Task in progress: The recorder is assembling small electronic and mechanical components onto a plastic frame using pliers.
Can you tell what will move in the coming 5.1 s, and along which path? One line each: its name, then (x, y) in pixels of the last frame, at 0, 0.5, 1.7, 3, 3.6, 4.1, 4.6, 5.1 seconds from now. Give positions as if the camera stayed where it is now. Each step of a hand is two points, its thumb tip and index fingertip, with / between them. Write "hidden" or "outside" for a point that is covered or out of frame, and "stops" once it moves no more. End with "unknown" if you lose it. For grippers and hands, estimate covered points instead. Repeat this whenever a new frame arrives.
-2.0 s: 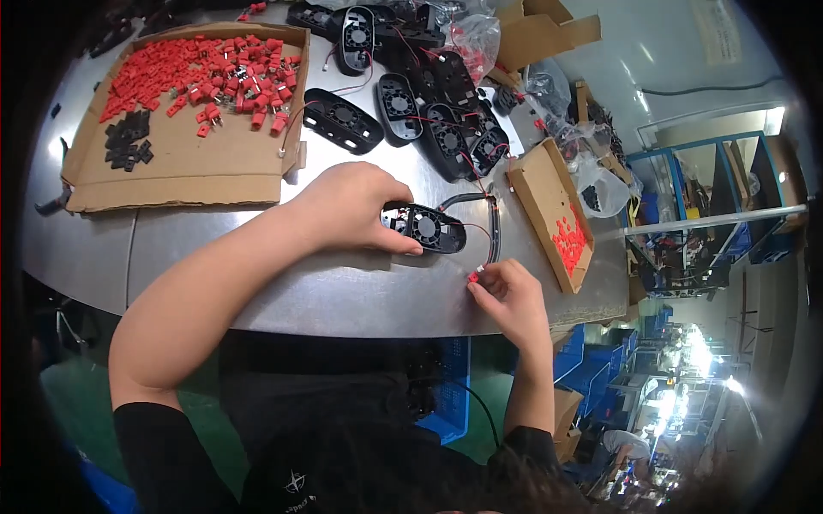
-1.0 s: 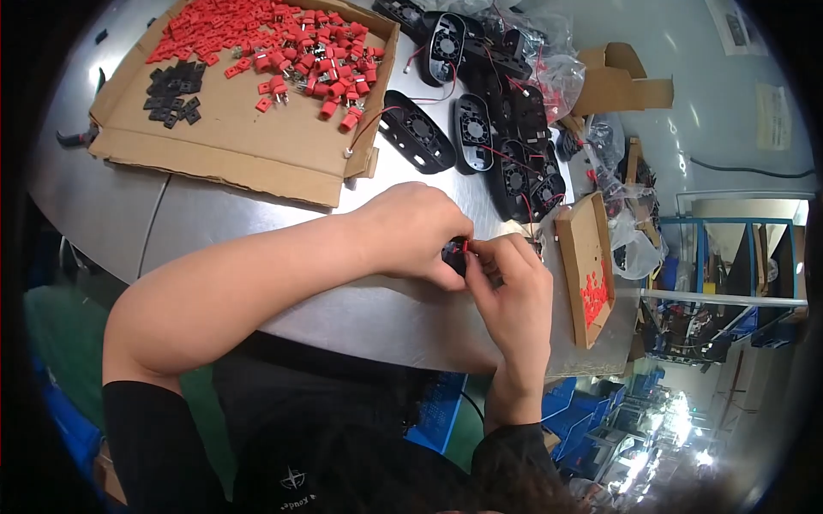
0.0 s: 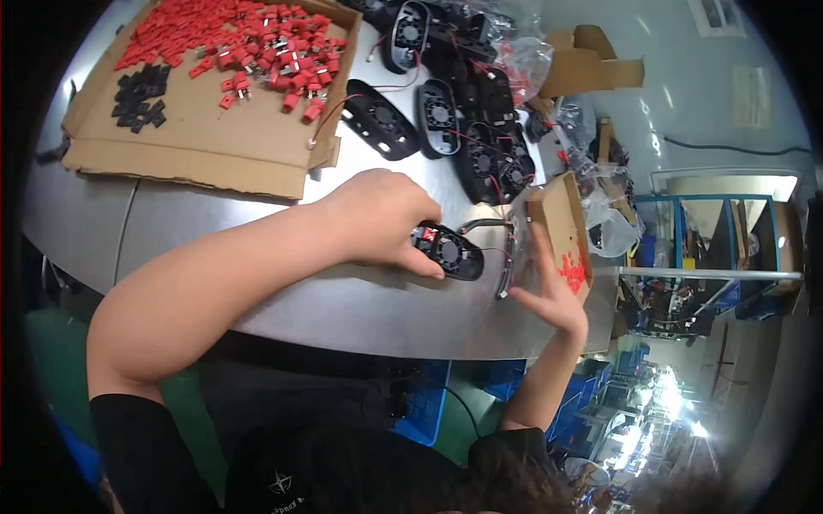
black oval plastic frame with fan: (446, 251) (442, 247) (447, 250) (447, 257) (446, 268) (443, 275) (452, 268) (456, 265)
black-handled pliers: (502, 238) (505, 277) (494, 228) (489, 224) (489, 222) (495, 235) (513, 273) (497, 283)
small red switch: (428, 235) (423, 231) (429, 241) hidden (432, 253) (436, 254) stops
black oval plastic frame with fan: (481, 162) (478, 171) (499, 206) stops
left hand: (431, 275)/(421, 227) (428, 272)/(417, 224) (431, 274)/(410, 239) (431, 277)/(419, 244) (426, 287)/(421, 252) (421, 296)/(420, 263) (433, 292)/(430, 250) (439, 288)/(422, 250)
right hand: (520, 283)/(536, 226) (511, 273)/(488, 223) (607, 259)/(549, 182) (572, 264)/(540, 244) (577, 244)/(549, 254) (570, 243)/(544, 280) (585, 347)/(574, 269) (539, 368)/(546, 292)

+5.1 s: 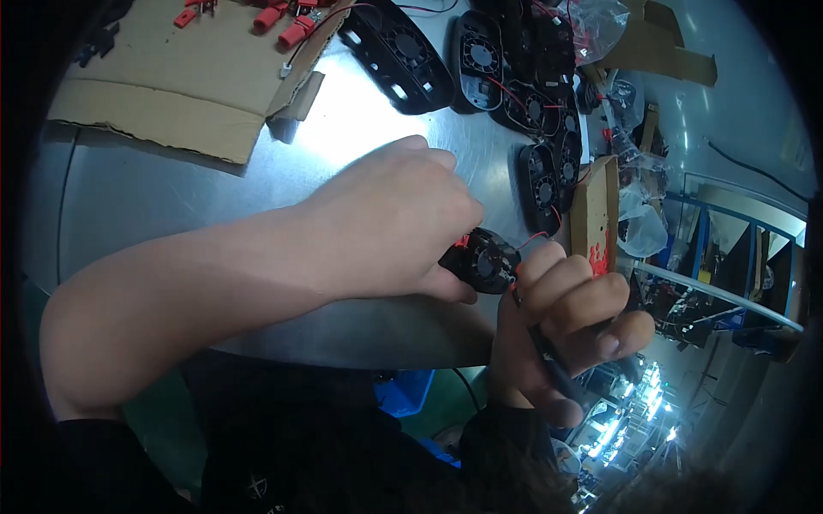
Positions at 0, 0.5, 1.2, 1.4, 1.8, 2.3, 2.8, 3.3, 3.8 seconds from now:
black oval plastic frame with fan: (480, 260) (482, 262) (487, 256) (488, 247) (477, 259) (474, 257) (476, 258) (469, 252) (468, 243)
black-handled pliers: (547, 328) (544, 313) (534, 340) (536, 334) (545, 339) (563, 328) (569, 293) (550, 283) (551, 313)
left hand: (454, 287)/(437, 233) (457, 285)/(443, 231) (467, 278)/(456, 236) (469, 275)/(447, 235) (458, 285)/(448, 235) (453, 288)/(455, 233) (455, 287)/(449, 236) (460, 291)/(439, 228) (458, 282)/(430, 219)
right hand: (571, 443)/(605, 347) (597, 434)/(619, 313) (582, 431)/(569, 318) (587, 420)/(572, 320) (605, 414)/(591, 317) (614, 399)/(609, 295) (645, 346)/(628, 267) (627, 313)/(605, 270) (614, 341)/(591, 306)

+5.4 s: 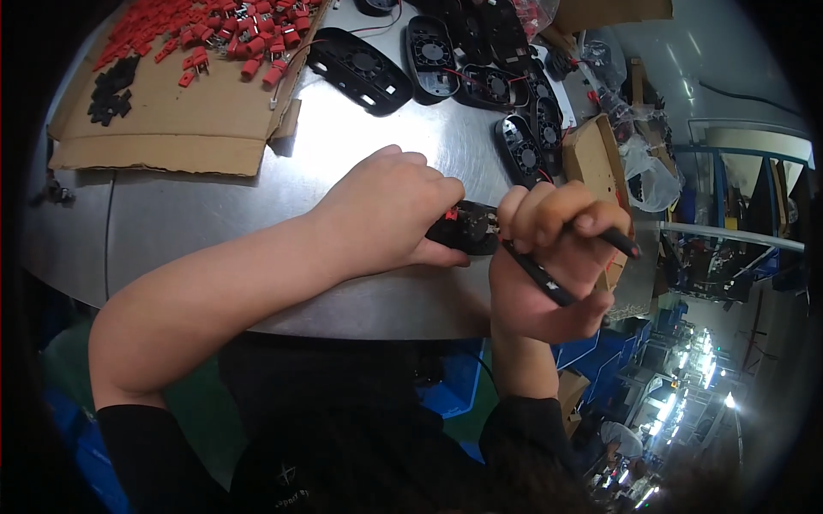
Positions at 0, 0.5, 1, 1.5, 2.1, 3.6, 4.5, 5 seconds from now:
black oval plastic frame with fan: (463, 227) (457, 229) (465, 223) (455, 213) (381, 253) (444, 241) (456, 224) (444, 222)
black-handled pliers: (540, 257) (517, 265) (509, 288) (516, 195) (449, 214) (550, 274) (524, 291) (541, 252)
small red switch: (451, 215) (451, 215) (449, 209) (447, 201) (404, 255) (449, 248) hidden hidden
left hand: (455, 263)/(428, 214) (455, 260)/(434, 217) (450, 254)/(431, 212) (457, 240)/(440, 186) (451, 150)/(439, 140) (432, 273)/(439, 207) (438, 257)/(442, 194) (432, 246)/(447, 185)
right hand: (622, 327)/(586, 227) (574, 322)/(549, 232) (545, 332)/(536, 277) (479, 190)/(490, 173) (420, 236)/(417, 203) (648, 378)/(585, 214) (571, 425)/(552, 241) (667, 307)/(528, 241)

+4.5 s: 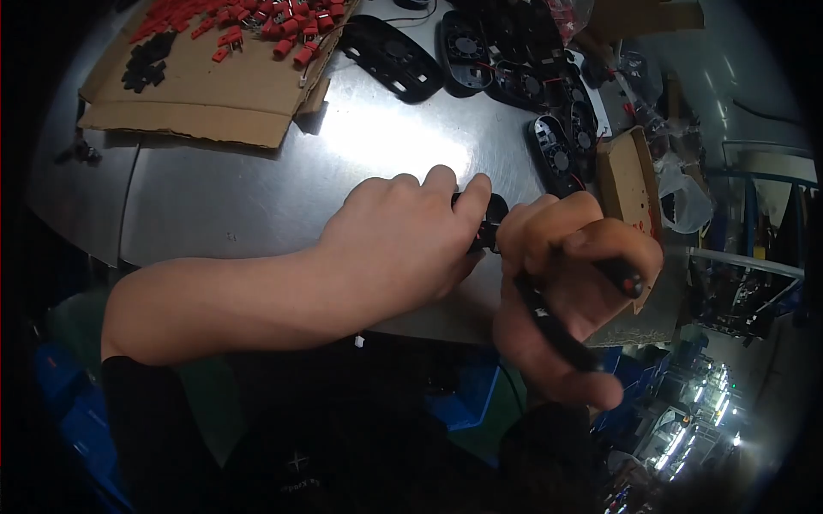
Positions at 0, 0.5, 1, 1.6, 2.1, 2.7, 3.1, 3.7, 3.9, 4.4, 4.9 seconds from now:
black oval plastic frame with fan: (481, 218) (468, 215) (479, 233) (484, 244) (489, 224) (504, 231) (509, 228) (487, 229) (478, 232) (470, 236) (470, 236)
black-handled pliers: (547, 283) (566, 247) (580, 232) (563, 251) (595, 254) (583, 260) (585, 265) (593, 273) (590, 281) stops
left hand: (459, 253)/(468, 187) (455, 241)/(475, 178) (461, 248)/(493, 198) (457, 250)/(494, 202) (470, 249)/(492, 194) (457, 247)/(500, 190) (461, 231)/(494, 192) (472, 252)/(483, 188) (466, 257)/(492, 192) stops
right hand: (584, 444)/(581, 230) (697, 320)/(554, 232) (710, 253)/(594, 266) (737, 214)/(607, 293) (713, 348)/(645, 224) (696, 356)/(617, 233) (690, 372)/(616, 244) (683, 385)/(635, 260) (681, 384)/(637, 261) (686, 375)/(620, 263) (689, 375)/(626, 253)

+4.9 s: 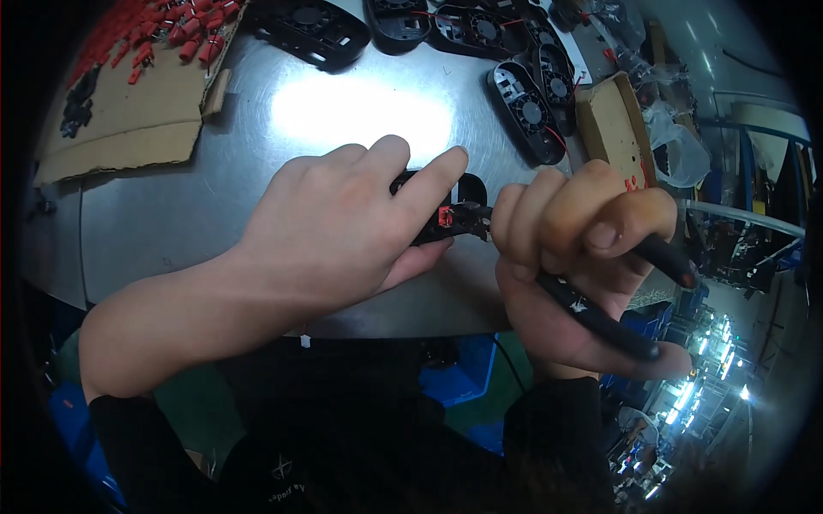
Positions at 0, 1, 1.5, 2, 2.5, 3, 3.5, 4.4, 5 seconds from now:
black oval plastic frame with fan: (440, 209) (434, 200) (309, 16) outside stops
black-handled pliers: (568, 270) (565, 269) (541, 149) (573, 163) (400, 205) (415, 193) (436, 178) stops
small red switch: (445, 216) (437, 208) (311, 15) hidden hidden hidden hidden hidden hidden
black oval plastic frame with fan: hidden hidden outside outside (338, 148) (395, 285) (365, 160) (383, 170) (382, 153)
small red switch: hidden hidden hidden hidden hidden (173, 23) (464, 116) (407, 156) (473, 154)
left hand: (422, 245)/(448, 163) (418, 243)/(441, 158) (253, 58)/outside outside (299, 202)/(397, 115) (356, 327)/(456, 285) (373, 104)/(425, 156) (400, 178)/(413, 71) (391, 176)/(409, 35)
right hand: (697, 402)/(620, 240) (694, 399)/(616, 225) (614, 116)/(556, 78) (639, 127)/(492, 49) (350, 145)/(337, 71) (198, 38)/(202, 25) (468, 129)/(490, 106) (398, 175)/(414, 154) (453, 173)/(480, 153)

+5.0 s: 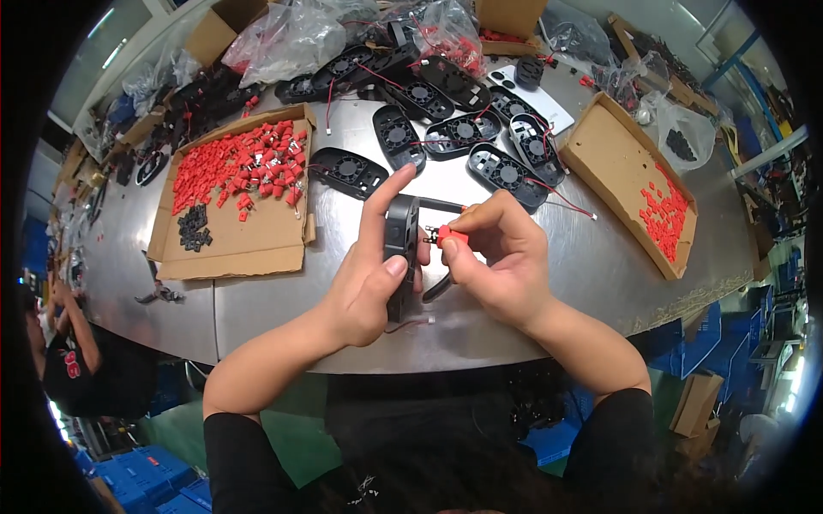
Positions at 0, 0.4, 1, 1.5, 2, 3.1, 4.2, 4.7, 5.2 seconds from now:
black oval plastic frame with fan: (401, 251) (408, 246) (414, 229) (414, 246) (414, 254) (426, 259) (419, 267) (422, 265) (452, 252)
small red switch: (449, 236) (434, 243) (426, 244) (421, 245) (417, 256) (417, 265) (414, 278) (422, 276) hidden
left hand: (403, 262)/(401, 175) (412, 273)/(402, 181) (413, 253)/(417, 172) (420, 263)/(414, 199) (407, 279)/(417, 221) (405, 288)/(413, 224) (396, 296)/(409, 241) (413, 302)/(418, 247) (437, 285)/(446, 237)
right hand: (441, 250)/(453, 234) (432, 250)/(442, 242) (428, 239)/(428, 231) (438, 229)/(433, 245) (453, 262)/(445, 213) (446, 279)/(449, 257) (439, 292)/(449, 247) (450, 275)/(449, 243) (247, 206)/(236, 196)

